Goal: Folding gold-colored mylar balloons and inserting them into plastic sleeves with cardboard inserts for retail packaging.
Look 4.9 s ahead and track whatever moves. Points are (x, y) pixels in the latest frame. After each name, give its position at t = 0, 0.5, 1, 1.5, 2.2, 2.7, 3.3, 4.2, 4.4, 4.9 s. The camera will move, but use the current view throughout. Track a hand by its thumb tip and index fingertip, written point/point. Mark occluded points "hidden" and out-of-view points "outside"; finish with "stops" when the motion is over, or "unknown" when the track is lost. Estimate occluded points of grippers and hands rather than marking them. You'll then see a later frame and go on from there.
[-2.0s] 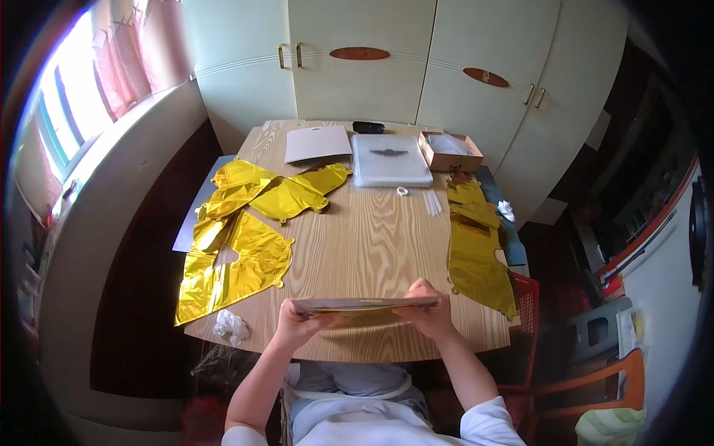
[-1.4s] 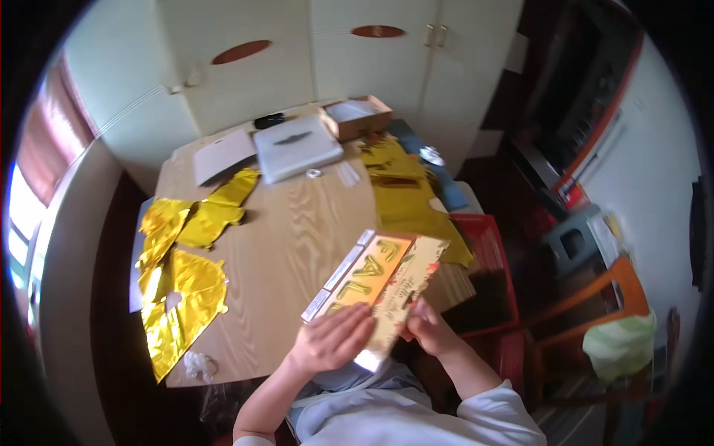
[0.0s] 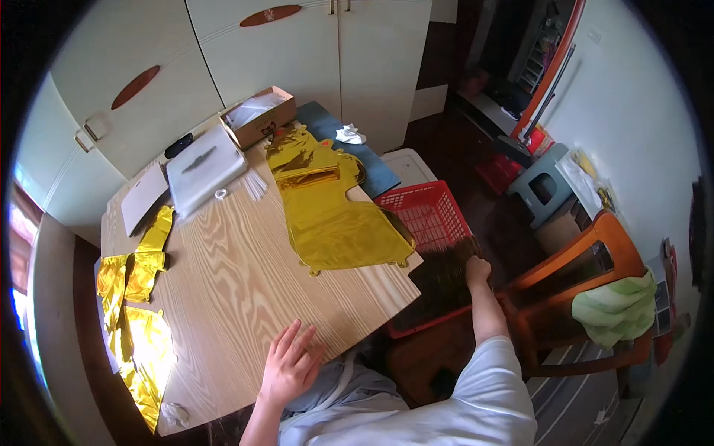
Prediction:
gold letter A balloon: (138, 351) (138, 351) (138, 351) (138, 351) (144, 356) (139, 354) (127, 398) (146, 421) outside (103, 384)
left hand: (315, 360)/(322, 347) (308, 361)/(312, 348) (273, 387)/(264, 360) outside/(191, 443) (183, 362)/(161, 345) (162, 358)/(159, 355) unknown
right hand: (471, 264)/(474, 260) (467, 257)/(471, 257) (242, 373)/(257, 382) (176, 349)/(162, 328) (169, 338)/(167, 332) (160, 326)/(147, 310) (168, 347)/(157, 330) (174, 336)/(163, 319) (170, 343)/(159, 326) (149, 326)/(146, 299)

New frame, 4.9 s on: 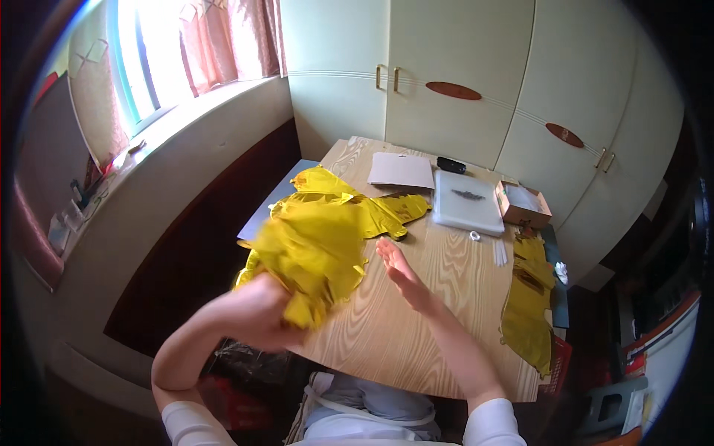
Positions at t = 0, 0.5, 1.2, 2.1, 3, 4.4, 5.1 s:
gold letter A balloon: (310, 256) (435, 312) (428, 313) (433, 309) stops
gold letter F balloon: (528, 301) (528, 301) (528, 301) (528, 301) (528, 301) (594, 269) (625, 271)
left hand: (304, 333)/(309, 311) (360, 309)/(372, 300) (387, 295)/(388, 268) (343, 249)/(343, 225) (307, 163)/(308, 159) (511, 333)/(526, 307) (529, 292)/(531, 264)
right hand: (390, 267)/(377, 242) (517, 345)/(465, 319) (478, 324)/(489, 308) (496, 277)/(500, 260) (512, 347)/(524, 324) (646, 277)/(640, 273) (648, 297)/(640, 290)

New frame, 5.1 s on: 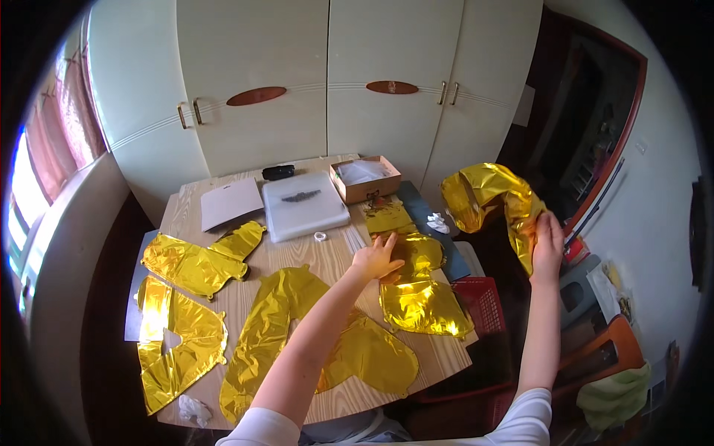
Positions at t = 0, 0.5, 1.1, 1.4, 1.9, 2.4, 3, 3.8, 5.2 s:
gold letter F balloon: (499, 201) (386, 298) (335, 340) (326, 330) (319, 344) (308, 338) stops
gold letter L balloon: (201, 265) (201, 265) (201, 265) (201, 265) (201, 265) (201, 265) (201, 265) (187, 262) (181, 264)
left hand: (403, 262)/(392, 233) (371, 222)/(386, 222) (308, 283)/(302, 262) (284, 312)/(271, 284) (282, 312)/(268, 278) (296, 332)/(286, 299) (304, 342)/(294, 306) (198, 289)/(197, 281) (199, 289)/(200, 285)
right hand: (544, 214)/(530, 210) (374, 370)/(374, 361) (349, 399)/(347, 390) (336, 397)/(335, 387) (348, 379)/(341, 355) (354, 347)/(352, 312) (359, 346)/(355, 314) (225, 291)/(221, 282) (221, 285)/(222, 282)

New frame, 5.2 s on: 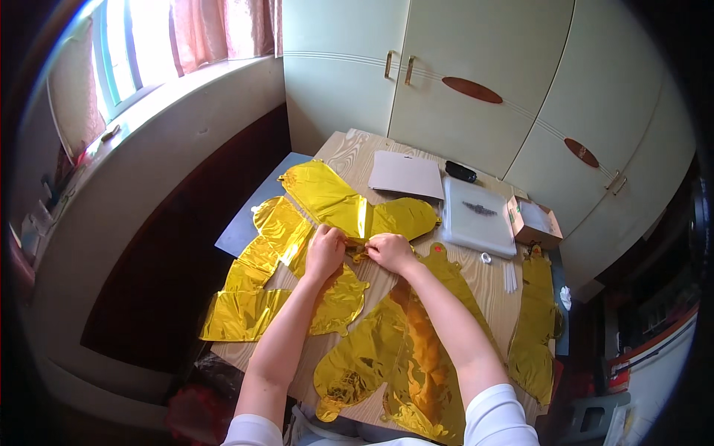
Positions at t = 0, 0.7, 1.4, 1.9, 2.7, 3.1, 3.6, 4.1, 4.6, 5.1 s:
gold letter L balloon: (351, 212) (350, 209) (352, 199) (372, 172) (360, 244) (384, 297) (352, 244) (456, 250) (502, 275) (540, 310)
left hand: (340, 241)/(342, 238) (349, 247)/(349, 244) (351, 237)/(343, 230) (347, 222)/(329, 194) (361, 257)/(322, 211) (352, 254)/(351, 232) (317, 210)/(321, 205) (387, 261)/(398, 254) (422, 294)/(425, 279) (447, 397)/(450, 387)
right hand: (367, 250)/(367, 247) (365, 242)/(373, 240) (372, 218)/(376, 215) (407, 190)/(407, 187) (361, 316)/(358, 316) (343, 339)/(330, 332) (363, 354)/(351, 340) (500, 204)/(476, 197) (570, 188)/(559, 171) (604, 220)/(593, 204)

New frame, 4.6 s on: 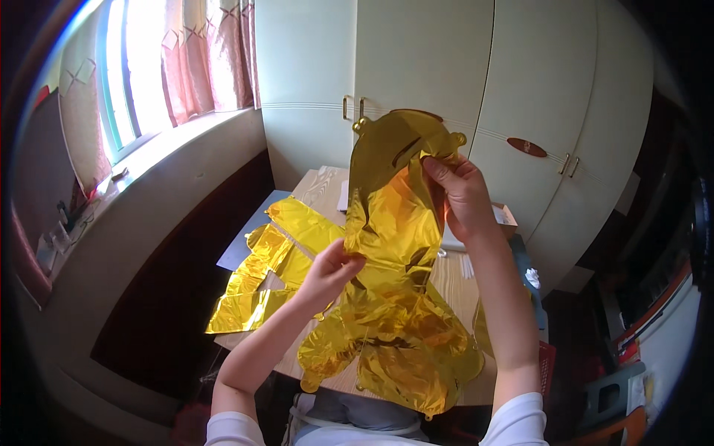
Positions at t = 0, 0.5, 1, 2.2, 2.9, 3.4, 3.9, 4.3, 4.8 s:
gold letter L balloon: (393, 223) (433, 243) (430, 297) (411, 335) stops
left hand: (360, 259)/(362, 250) (404, 351)/(408, 345) (398, 371)/(394, 367) (372, 364)/(377, 356) (375, 370)/(382, 361) (374, 365)/(379, 352) (377, 365)/(375, 339) (366, 376)/(363, 351) (376, 393)/(374, 368)
right hand: (427, 158)/(421, 152) (480, 175)/(471, 168) (463, 199)/(461, 198) (420, 271)/(417, 259) (423, 288)/(421, 275) (415, 291)/(416, 280) unknown

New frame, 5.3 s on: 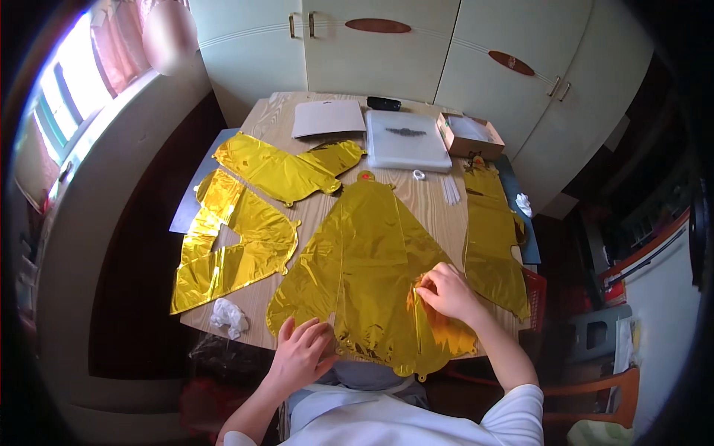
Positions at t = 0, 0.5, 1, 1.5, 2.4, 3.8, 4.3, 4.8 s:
left hand: (335, 357)/(330, 334) (342, 361)/(338, 340) (342, 360)/(339, 332) (343, 351)/(340, 321) unknown
right hand: (419, 289)/(426, 285) (410, 303)/(420, 297) (409, 307)/(417, 299) (406, 300)/(410, 284) (409, 260)/(404, 242) (427, 274)/(429, 271) (424, 274)/(426, 272) (397, 279)/(397, 251)

